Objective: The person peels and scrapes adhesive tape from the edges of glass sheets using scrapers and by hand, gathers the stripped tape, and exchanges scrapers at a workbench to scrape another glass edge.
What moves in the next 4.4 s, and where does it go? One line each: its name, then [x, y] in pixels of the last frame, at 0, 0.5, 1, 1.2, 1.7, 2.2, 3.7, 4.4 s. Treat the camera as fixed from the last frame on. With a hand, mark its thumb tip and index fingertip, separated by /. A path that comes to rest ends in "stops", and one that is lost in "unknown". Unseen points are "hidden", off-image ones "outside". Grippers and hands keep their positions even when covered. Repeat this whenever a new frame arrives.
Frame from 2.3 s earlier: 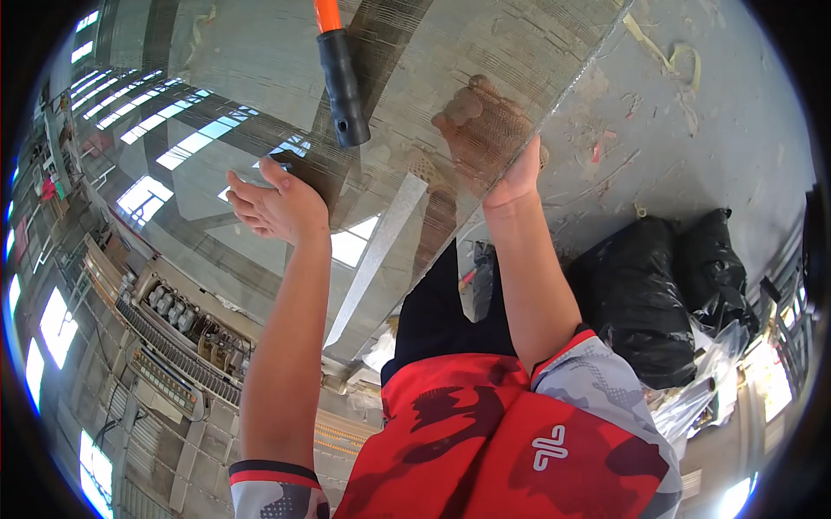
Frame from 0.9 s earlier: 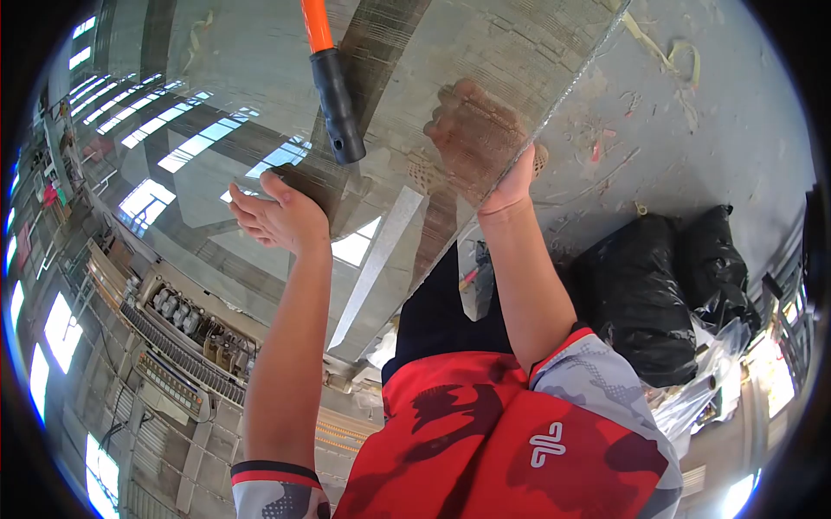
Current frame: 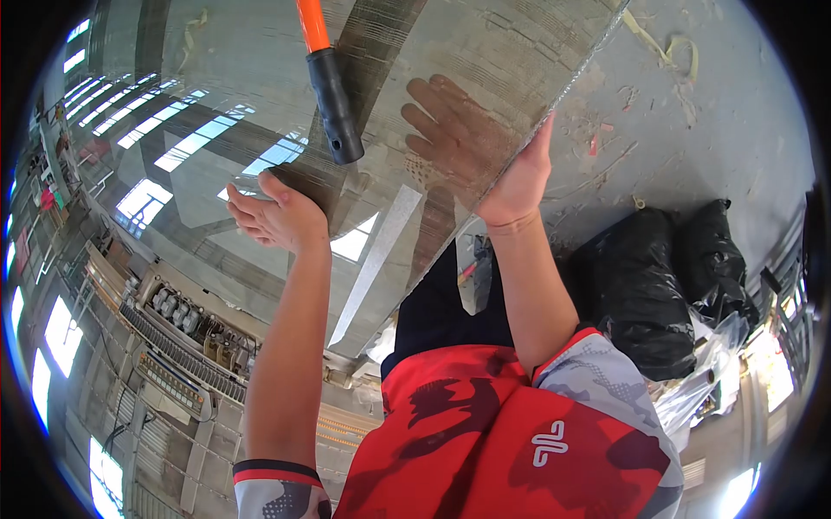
right hand: [560, 103]/[440, 80] [584, 114]/[466, 61] [570, 107]/[466, 91] [581, 111]/[494, 91] [557, 97]/[466, 98] [573, 115]/[442, 98] [548, 110]/[427, 90] [551, 107]/[460, 99]

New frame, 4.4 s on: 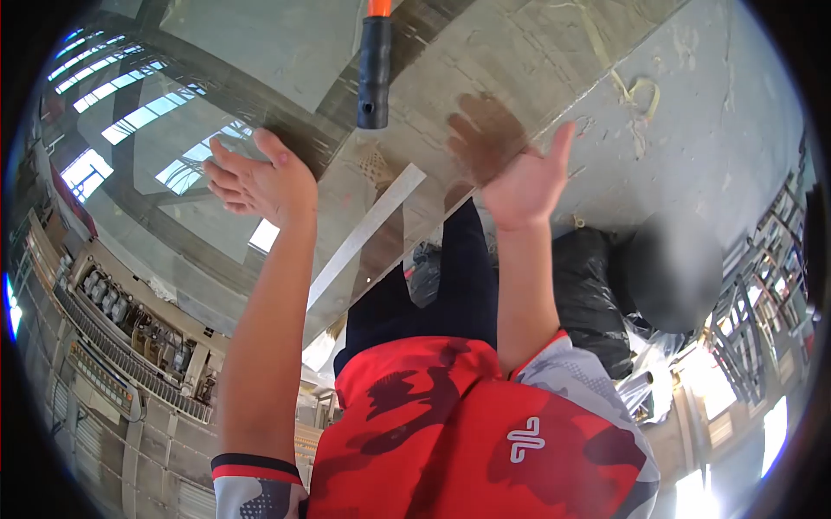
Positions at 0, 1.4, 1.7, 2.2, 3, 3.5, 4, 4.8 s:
strip of white adhesive tape: [362, 234] [362, 234] hidden hidden [397, 201] [339, 271] [297, 348] [260, 416]
left hand: [263, 129]/[211, 144] [270, 141]/[218, 141] [385, 189]/[384, 181] [399, 179]/[403, 173] [394, 209]/[397, 200] [356, 325]/[358, 321] [331, 406]/[330, 405] [284, 456]/[271, 462]
right hand: [556, 119]/[484, 97] [415, 179]/[413, 178] [459, 115]/[461, 114] [464, 111]/[475, 105] [460, 103]/[465, 105] [461, 107]/[464, 108] [370, 329]/[351, 310] [303, 431]/[283, 431]

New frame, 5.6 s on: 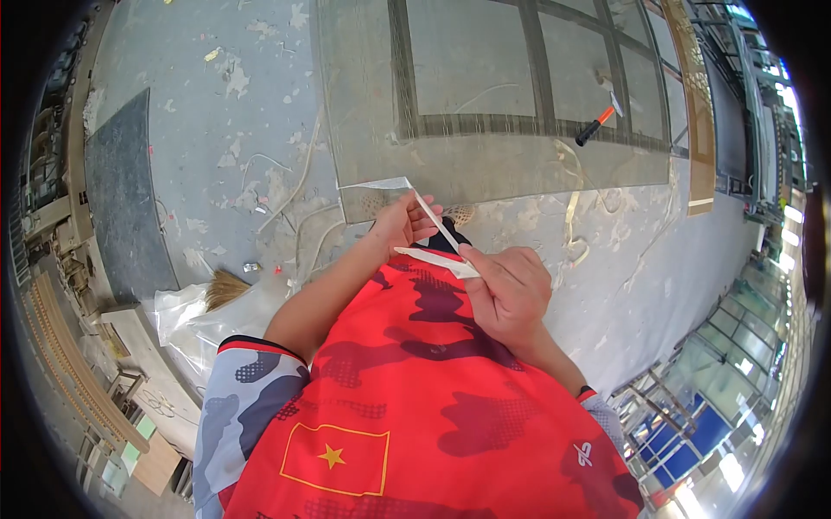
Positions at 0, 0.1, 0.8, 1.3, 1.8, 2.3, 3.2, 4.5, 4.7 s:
scraper with orange and black handle: [604, 117] [604, 117] [604, 117] [604, 117] [604, 117] [604, 117] [589, 120] [417, 232] [415, 231]
strip of white adhesive tape: [430, 217] [430, 219] [501, 244] [439, 226] [455, 228] hidden hidden hidden hidden
left hand: [411, 191]/[432, 201] [408, 188]/[429, 194] [418, 218]/[436, 233] [451, 257]/[452, 257] [448, 198]/[460, 199] [331, 240]/[341, 240] [365, 376]/[368, 377] [227, 301]/[231, 293] [228, 293]/[231, 285]
right hand: [473, 273]/[468, 246] [472, 278]/[467, 253] [679, 284]/[659, 263] [477, 258]/[465, 233] [449, 227]/[466, 200] [564, 168]/[568, 164] [560, 133]/[560, 127] [415, 231]/[421, 233] [413, 225]/[413, 226]

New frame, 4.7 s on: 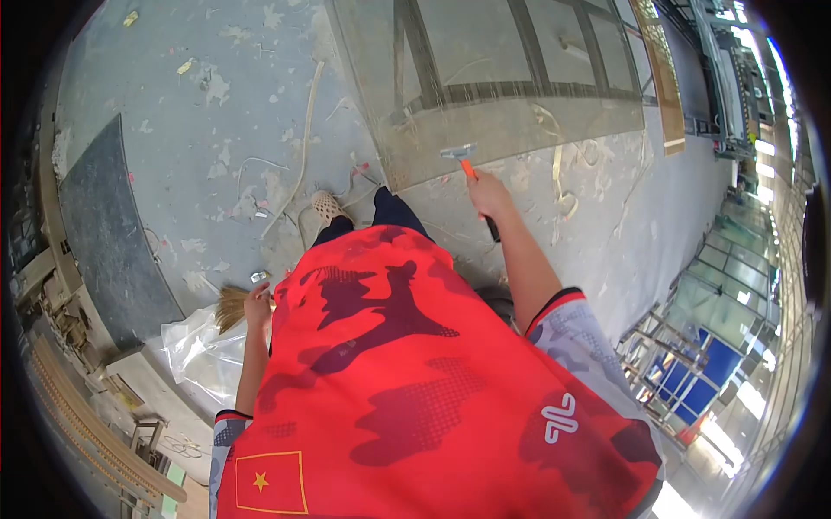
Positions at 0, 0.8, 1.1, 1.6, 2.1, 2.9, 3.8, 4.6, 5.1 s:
scraper with orange and black handle: [473, 179] [474, 176] [463, 195] [412, 173] [406, 184] [339, 187] [319, 224] [321, 195] [335, 178]
left hand: [267, 291]/[267, 282] [267, 290]/[268, 282] [267, 287]/[266, 278] [270, 290]/[271, 281] [267, 286]/[268, 278] [268, 167]/[269, 162] [223, 160]/[230, 162] [202, 190]/[208, 228] [260, 185]/[266, 202]
right hand: [470, 175]/[464, 178] [472, 173]/[470, 178] [464, 193]/[464, 193] [412, 179]/[414, 175] [407, 187]/[413, 184] [359, 205]/[357, 174] [348, 235]/[335, 200] [352, 212]/[342, 174] [367, 192]/[361, 159]

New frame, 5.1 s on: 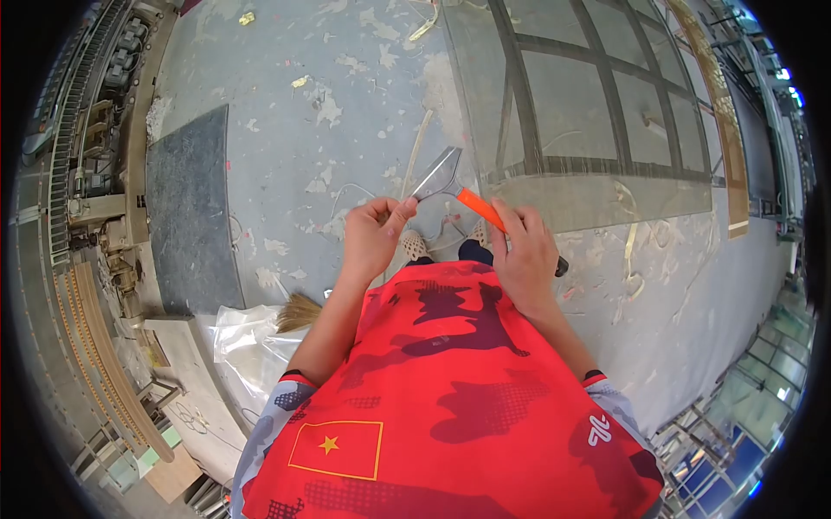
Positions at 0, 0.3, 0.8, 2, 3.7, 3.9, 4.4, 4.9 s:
scraper with orange and black handle: [483, 211] [506, 198] [598, 198] [477, 268] [481, 261] [479, 259] [482, 259] [486, 257]
left hand: [411, 203]/[409, 218] [393, 203]/[393, 217] [343, 281]/[332, 290] [536, 162]/[530, 129] unknown
right hand: [495, 229]/[498, 203] [512, 218]/[516, 197] [592, 213]/[596, 206] [483, 266]/[478, 263] [488, 259]/[481, 258] stops

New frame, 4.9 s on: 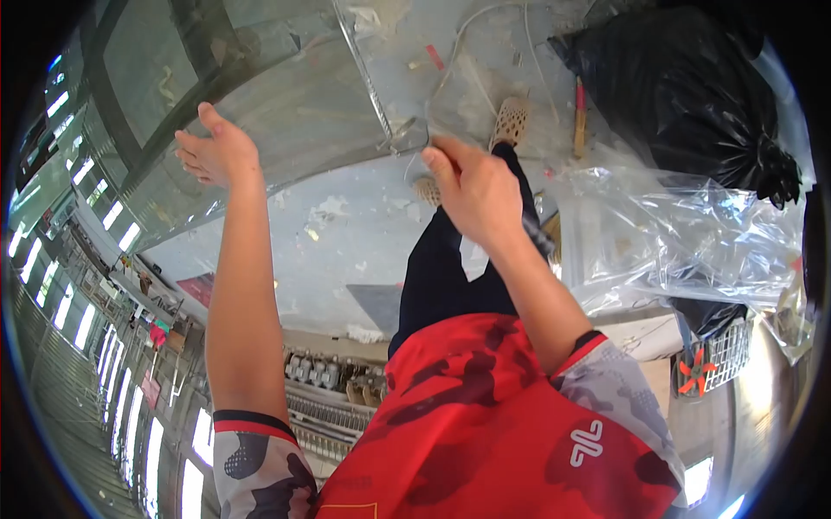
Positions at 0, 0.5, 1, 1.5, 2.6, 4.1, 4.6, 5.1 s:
scraper with orange and black handle: [435, 151] [431, 140] [452, 141] [536, 182] [510, 185] hidden hidden hidden
right hand: [431, 153]/[439, 148] [429, 142]/[436, 139] [446, 146]/[458, 131] [507, 176]/[530, 146] [484, 180]/[501, 154] unknown

